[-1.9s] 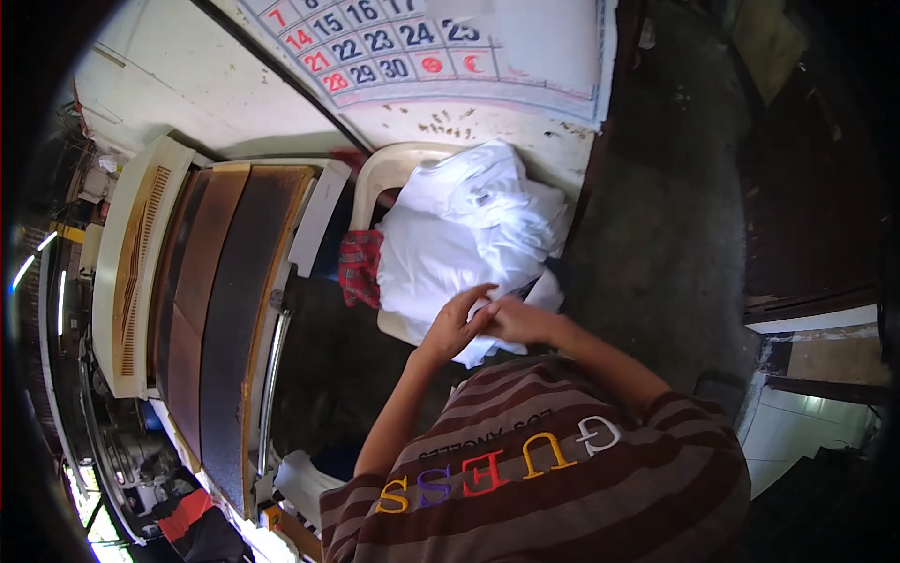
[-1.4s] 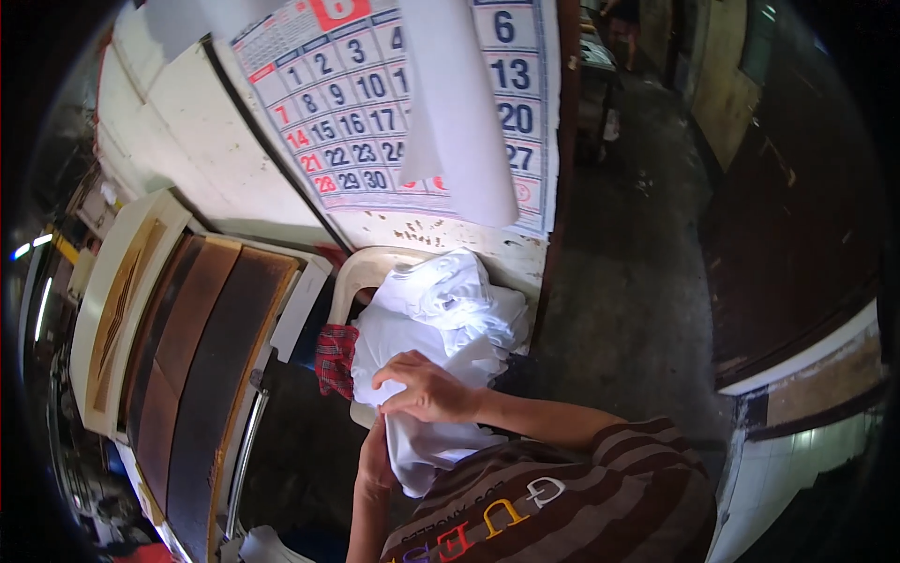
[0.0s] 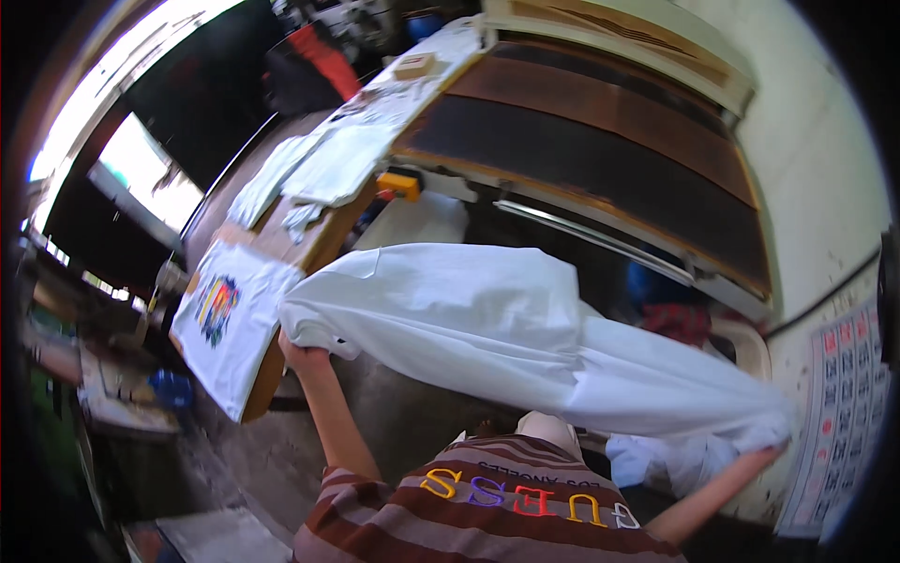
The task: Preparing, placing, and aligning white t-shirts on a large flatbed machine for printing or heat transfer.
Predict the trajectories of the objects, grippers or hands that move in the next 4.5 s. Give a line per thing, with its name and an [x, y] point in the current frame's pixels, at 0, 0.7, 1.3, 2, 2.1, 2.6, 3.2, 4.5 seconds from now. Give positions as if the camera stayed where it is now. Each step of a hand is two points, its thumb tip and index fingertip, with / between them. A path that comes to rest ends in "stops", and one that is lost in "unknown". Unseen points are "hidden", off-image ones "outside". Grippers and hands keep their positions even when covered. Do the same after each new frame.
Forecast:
white shirt panel: [443, 312] [489, 201] [469, 93] [504, 139] [498, 144] [494, 134] [512, 101] [540, 18]
white shirt panel: [675, 383] [702, 222] stops
left hand: [284, 319]/[295, 301] [458, 163]/[469, 158] [461, 26]/[467, 26] [452, 105]/[455, 98] [430, 135]/[428, 132] [413, 141]/[423, 146] [387, 72]/[410, 64] outside
right hand: [772, 408]/[774, 398] [638, 179]/[631, 146] [489, 158]/[485, 120] [588, 159]/[586, 165] [565, 188]/[565, 201] [565, 156]/[561, 151] [644, 71]/[638, 71] [626, 16]/[625, 19]

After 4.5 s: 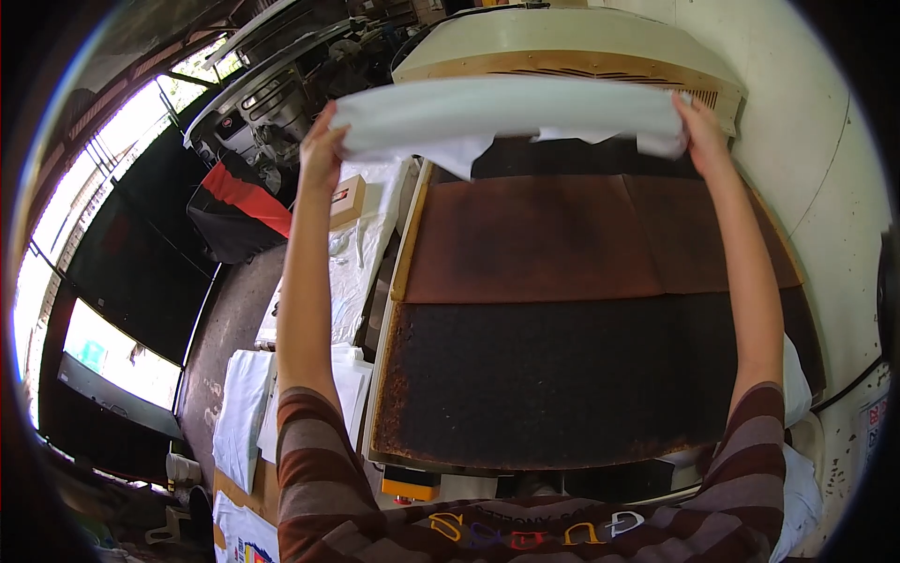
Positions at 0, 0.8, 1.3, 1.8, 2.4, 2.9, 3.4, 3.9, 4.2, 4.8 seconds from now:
white shirt panel: [509, 113] [529, 262] [531, 275] [526, 283] [545, 276] stops
white shirt panel: [796, 383] [796, 383] [796, 383] [796, 383] [784, 391] [779, 387] [808, 439] [849, 393] [760, 465] [785, 381]
left hand: [349, 130]/[340, 109] [423, 323]/[423, 309] [407, 352]/[406, 344] [396, 399]/[396, 387] [586, 477]/[589, 471] [751, 433]/[744, 433] [757, 426]/[753, 425] [775, 447]/[772, 441] [729, 457]/[721, 446] [776, 383]/[781, 338]
right hand: [672, 97]/[663, 99] [647, 310]/[652, 312] [662, 337]/[670, 341] [677, 406]/[679, 406] [764, 444]/[766, 447] [775, 426]/[771, 426] unknown

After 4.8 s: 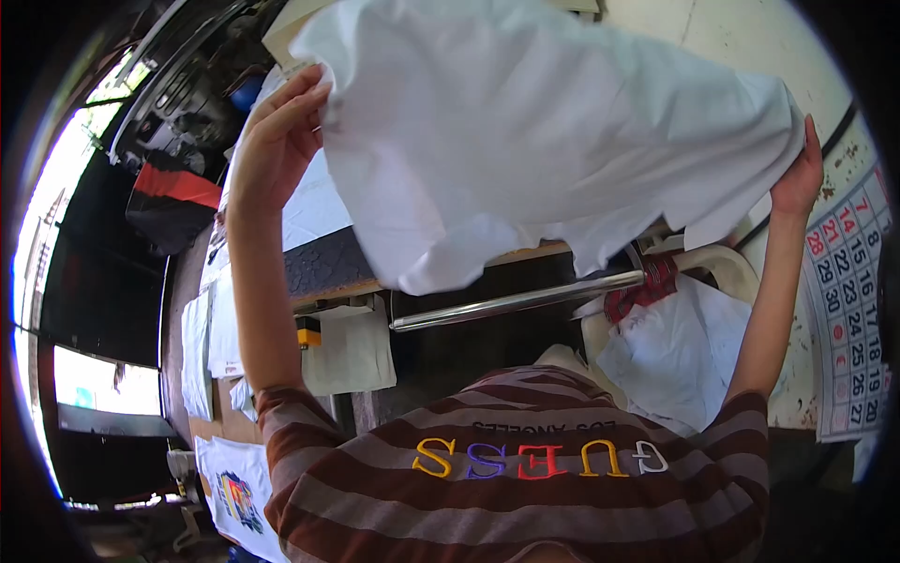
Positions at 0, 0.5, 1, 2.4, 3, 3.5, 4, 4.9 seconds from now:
white shirt panel: [541, 134] [547, 103] [540, 85] [550, 114] [554, 122] [549, 118] [553, 107] [553, 107]
left hand: [296, 83]/[324, 64] [284, 4]/outside outside [480, 157]/[462, 148] [488, 176]/[471, 160] [350, 265]/[342, 258] [260, 372]/[264, 371] [232, 367]/[228, 367]
right hand: [810, 131]/[789, 108] [801, 57]/[789, 38] outside [662, 136]/[667, 133] [677, 150]/[681, 143] [661, 144]/[660, 134] [534, 209]/[527, 200] [454, 242]/[447, 237]

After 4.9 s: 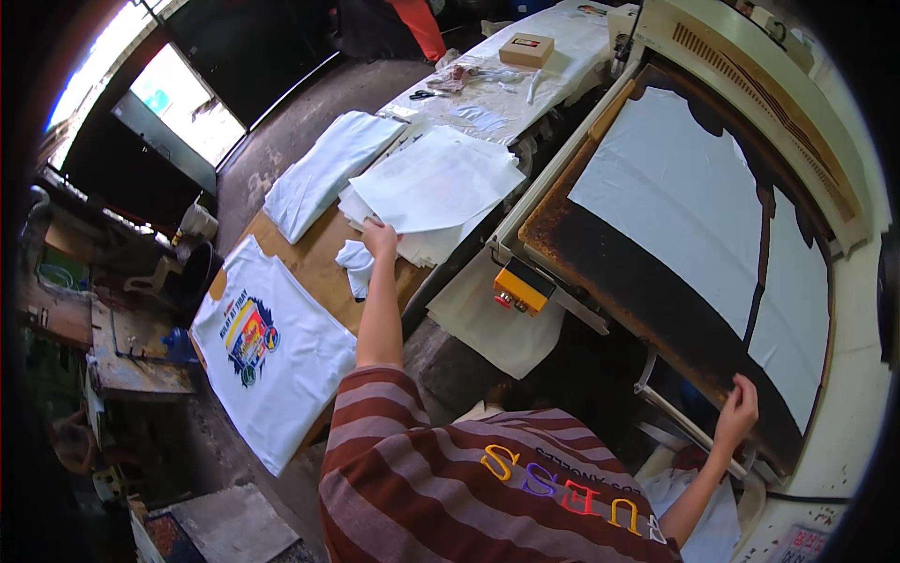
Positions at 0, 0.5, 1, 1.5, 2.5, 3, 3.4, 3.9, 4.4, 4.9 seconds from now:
printed transfer sheet: [433, 180] [589, 88] [704, 160] [707, 180] [705, 176] stops
printed transfer sheet: hidden [451, 185] [451, 185] [451, 185] [451, 185] [451, 185] [435, 197] [442, 179] [679, 207] [788, 333]
left hand: [400, 221]/[394, 218] [599, 122]/[612, 97] [646, 146]/[647, 124] [648, 169]/[644, 162] [650, 171]/[649, 166] [463, 198]/[460, 194] [445, 259]/[444, 269] [431, 178]/[434, 178] [678, 292]/[672, 287] [762, 334]/[760, 336]
right hand: [743, 390]/[742, 381] [669, 237]/[611, 240] [747, 225]/[745, 225] [734, 242]/[735, 241] [744, 252]/[745, 245] [769, 329]/[773, 321] [761, 311]/[763, 305] [725, 330]/[721, 324] [763, 286]/[737, 264] [810, 393]/[811, 388]

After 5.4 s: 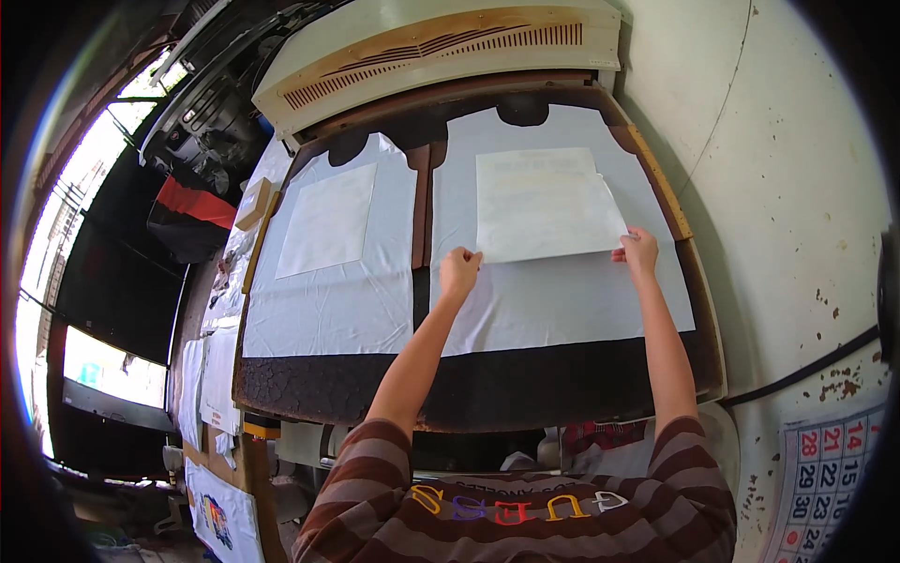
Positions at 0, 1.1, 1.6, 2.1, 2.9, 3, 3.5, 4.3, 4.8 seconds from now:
printed transfer sheet: [546, 205] [540, 190] [539, 187] [548, 175] [548, 175] [548, 175] [548, 175] [548, 175] hidden
sliding heat press tray with metal handle: [457, 260] [457, 260] [457, 260] [457, 260] [423, 267] [418, 263] [418, 221] [424, 149] [425, 131]
left hand: [479, 257]/[473, 265] [491, 246]/[479, 241] [502, 264]/[489, 249] [389, 434]/[388, 430] [369, 440]/[364, 435] [368, 431]/[364, 426] [361, 353]/[361, 350] [332, 337]/[307, 337] [346, 342]/[311, 337]
right hand: [624, 238]/[623, 231] [621, 227]/[619, 218] [620, 237]/[616, 223] [481, 454]/[474, 445] [486, 447]/[491, 448] [482, 441]/[489, 443] [466, 359]/[474, 362] [419, 223]/[426, 213] [428, 167]/[437, 160]

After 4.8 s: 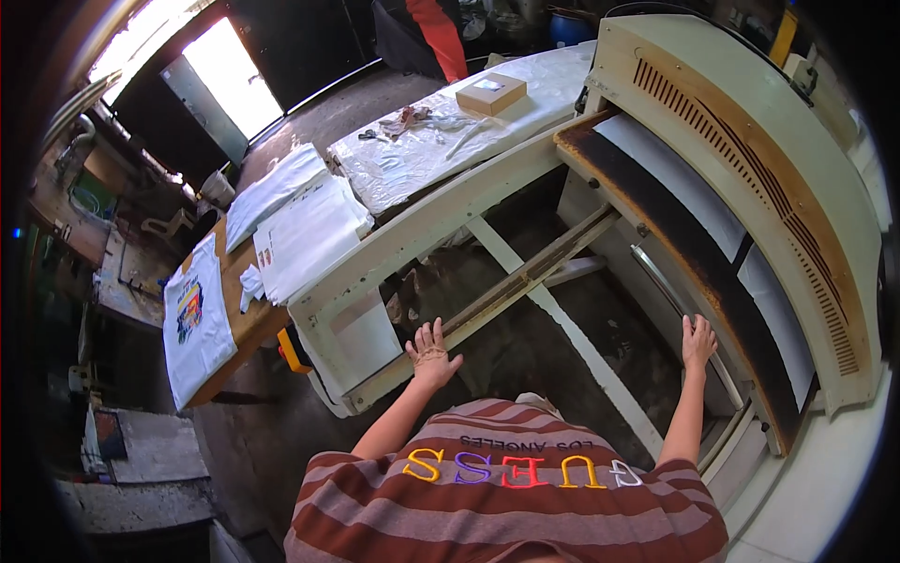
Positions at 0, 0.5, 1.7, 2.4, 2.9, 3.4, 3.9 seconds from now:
sliding heat press tray with metal handle: [710, 260] [692, 200] [666, 172] [699, 197] [720, 223] [720, 223] hidden
left hand: [459, 359]/[434, 321] [452, 339]/[432, 324] [452, 342]/[427, 324] [452, 341]/[429, 322] [446, 350]/[427, 326] [472, 443]/[463, 435] [484, 509]/[490, 510]
right hand: [687, 318]/[697, 317] [714, 263]/[723, 269] [724, 239]/[733, 242] [726, 241]/[735, 247] [640, 282]/[650, 262] [614, 248]/[615, 230] [444, 400]/[432, 399]

